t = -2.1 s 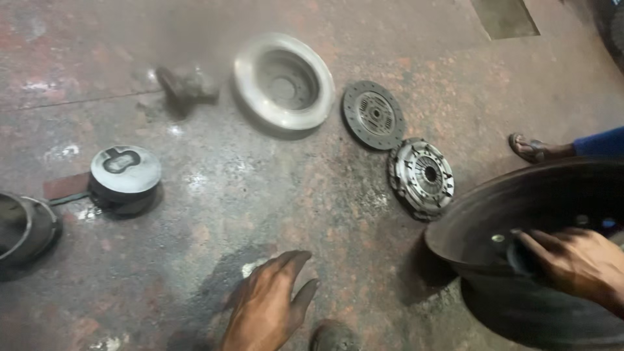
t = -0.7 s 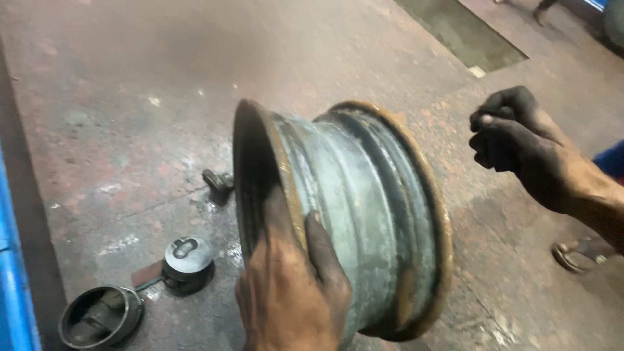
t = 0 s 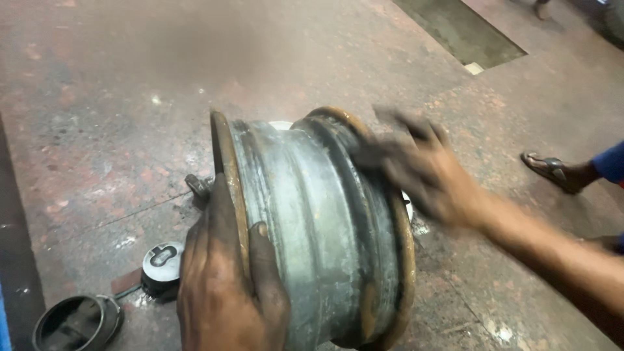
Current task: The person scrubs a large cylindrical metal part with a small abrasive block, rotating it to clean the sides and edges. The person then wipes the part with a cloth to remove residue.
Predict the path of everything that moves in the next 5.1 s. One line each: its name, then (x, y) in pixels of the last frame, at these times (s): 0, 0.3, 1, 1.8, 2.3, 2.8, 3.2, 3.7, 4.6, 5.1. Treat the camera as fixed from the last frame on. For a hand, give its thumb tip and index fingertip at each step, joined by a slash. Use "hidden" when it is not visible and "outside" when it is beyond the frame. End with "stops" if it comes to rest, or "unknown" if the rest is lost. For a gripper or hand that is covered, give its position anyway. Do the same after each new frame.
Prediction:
rusty steel wheel rim: (312, 234) (306, 235) (303, 240) (286, 238) (286, 241) (305, 234) (310, 229) (291, 221) (311, 278) (305, 269)
left hand: (251, 233)/(213, 176) (237, 233)/(199, 184) (231, 222)/(194, 175) (213, 220)/(179, 167) (203, 297)/(160, 260) (246, 295)/(205, 270) (240, 230)/(190, 204) (205, 161)/(181, 146) (214, 200)/(201, 221) (217, 188)/(199, 192)
right hand: (387, 174)/(362, 167) (396, 226)/(367, 212) (347, 122)/(327, 127) (388, 218)/(347, 214) (336, 87)/(309, 101) (345, 86)/(319, 107) (422, 262)/(388, 259) (384, 236)/(355, 232) (407, 198)/(362, 199) (401, 227)/(364, 230)

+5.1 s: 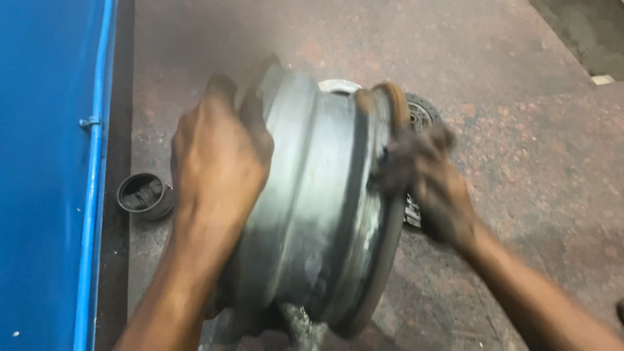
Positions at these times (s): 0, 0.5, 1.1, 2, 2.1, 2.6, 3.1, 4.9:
rusty steel wheel rim: (307, 200) (311, 189) (317, 165) (305, 181) (311, 174) (306, 176) (313, 178) (314, 146)
left hand: (248, 101)/(236, 105) (258, 78)/(257, 71) (245, 81)/(246, 25) (243, 82)/(245, 50) (247, 82)/(246, 47) (244, 82)/(246, 50) (254, 77)/(254, 60) (250, 131)/(208, 87)
right hand: (411, 189)/(376, 187) (402, 102)/(378, 113) (417, 158)/(388, 159) (391, 90)/(375, 91) (383, 79)/(367, 82) (401, 114)/(384, 104) (377, 64)/(363, 75) (381, 223)/(376, 214)

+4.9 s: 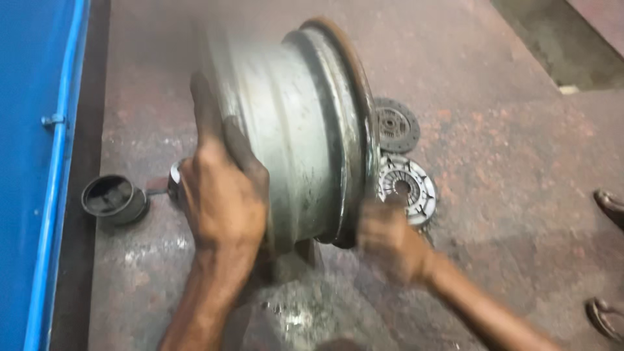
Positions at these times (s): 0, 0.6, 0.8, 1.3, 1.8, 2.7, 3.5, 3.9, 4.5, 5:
rusty steel wheel rim: (291, 137) (296, 123) (295, 126) (291, 130) (278, 128) (296, 154) (293, 159) (294, 141) (277, 159) (289, 156)
small dark blue abrasive block: hidden hidden hidden (351, 64) (313, 28) (362, 130) hidden hidden hidden hidden
left hand: (227, 122)/(186, 78) (227, 67)/(187, 23) (226, 67)/(191, 27) (226, 70)/(188, 26) (242, 180)/(225, 163) (215, 87)/(199, 64) (218, 96)/(194, 68) (218, 61)/(196, 31) (217, 170)/(226, 192) (226, 89)/(206, 85)
right hand: (360, 215)/(356, 208) (368, 89)/(353, 89) (368, 118)/(358, 110) (358, 90)/(349, 90) (326, 50)/(325, 50) (373, 105)/(360, 109) (341, 44)/(344, 59) (357, 59)/(351, 72) (361, 139)/(353, 133) (361, 153)/(357, 156)

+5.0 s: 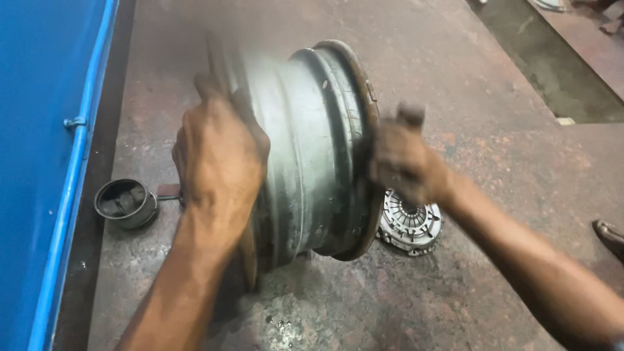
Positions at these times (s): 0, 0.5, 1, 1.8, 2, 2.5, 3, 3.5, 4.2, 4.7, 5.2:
rusty steel wheel rim: (300, 158) (303, 151) (305, 150) (301, 148) (302, 145) (301, 150) (295, 134) (303, 142) (297, 141) (300, 128) (293, 126)
small dark blue abrasive block: hidden (348, 58) (372, 129) (361, 157) (365, 228) hidden hidden hidden (352, 82) (345, 47) (354, 84)
left hand: (243, 89)/(224, 84) (235, 81)/(223, 84) (233, 72)/(211, 66) (235, 58)/(217, 60) (232, 51)/(217, 50) (243, 183)/(230, 173) (234, 89)/(239, 117) (235, 69)/(230, 93) (235, 100)/(225, 119) (230, 60)/(222, 82) (232, 42)/(222, 68)
right hand: (372, 158)/(367, 162) (366, 69)/(355, 81) (390, 160)/(374, 158) (375, 181)/(363, 158) (400, 230)/(386, 226) (411, 122)/(395, 105) (375, 162)/(363, 156) (355, 89)/(361, 91) (360, 79)/(355, 81) (366, 75)/(359, 84) (374, 104)/(361, 117)

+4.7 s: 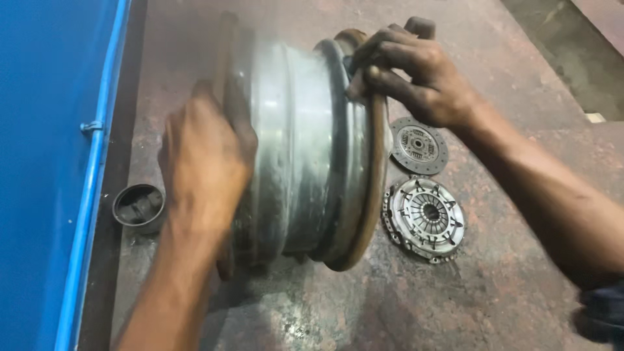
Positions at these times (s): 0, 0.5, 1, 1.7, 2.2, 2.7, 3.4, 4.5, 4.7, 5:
rusty steel wheel rim: (302, 151) (295, 148) (296, 152) (305, 196) (292, 188) (295, 184) (301, 187) (308, 177) stops
small dark blue abrasive block: (350, 66) (359, 105) hidden hidden (353, 162) (355, 152) (359, 134) hidden hidden hidden
left hand: (230, 84)/(222, 105) (232, 64)/(222, 89) (237, 188)/(231, 191) (233, 137)/(224, 152) (226, 109)/(212, 128) (222, 107)/(211, 126) (231, 112)/(212, 123) (234, 96)/(218, 84) (233, 96)/(218, 85) (232, 98)/(212, 79)
right hand: (371, 95)/(365, 104) (380, 127)/(366, 139) (373, 52)/(353, 54) (380, 113)/(373, 117) (390, 136)/(367, 137) (386, 88)/(358, 96) (390, 157)/(369, 158) (414, 103)/(404, 102) (424, 89)/(413, 85) (434, 63)/(421, 51)

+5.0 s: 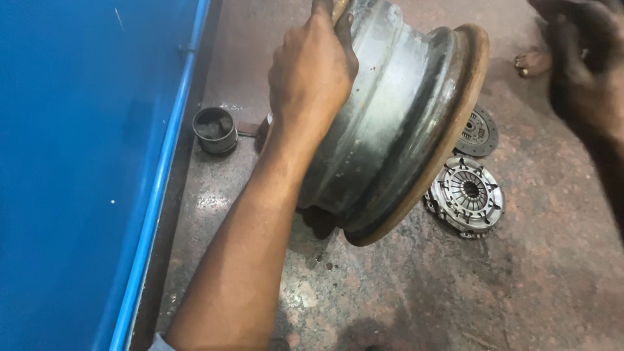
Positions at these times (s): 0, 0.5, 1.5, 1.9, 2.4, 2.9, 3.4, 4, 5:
rusty steel wheel rim: (390, 119) (392, 120) (394, 112) (396, 113) (392, 119) (398, 118) (392, 115) (391, 104) (381, 111)
small dark blue abrasive block: hidden hidden hidden hidden (465, 71) (465, 70) (465, 69) (468, 28) hidden
left hand: (345, 25)/(328, 6) (350, 17)/(329, 11) (351, 15)/(329, 11) (352, 13)/(330, 8) (349, 25)/(331, 21) (357, 6)/outside (349, 10)/(334, 3) (357, 11)/outside (353, 15)/(343, 14)
right hand: (552, 22)/(540, 10) (506, 32)/(475, 38) (530, 21)/(511, 9) (545, 43)/(534, 29) (490, 69)/(467, 75) (476, 52)/(472, 54) (482, 82)/(469, 84) (492, 63)/(467, 69) (449, 205)/(435, 203)

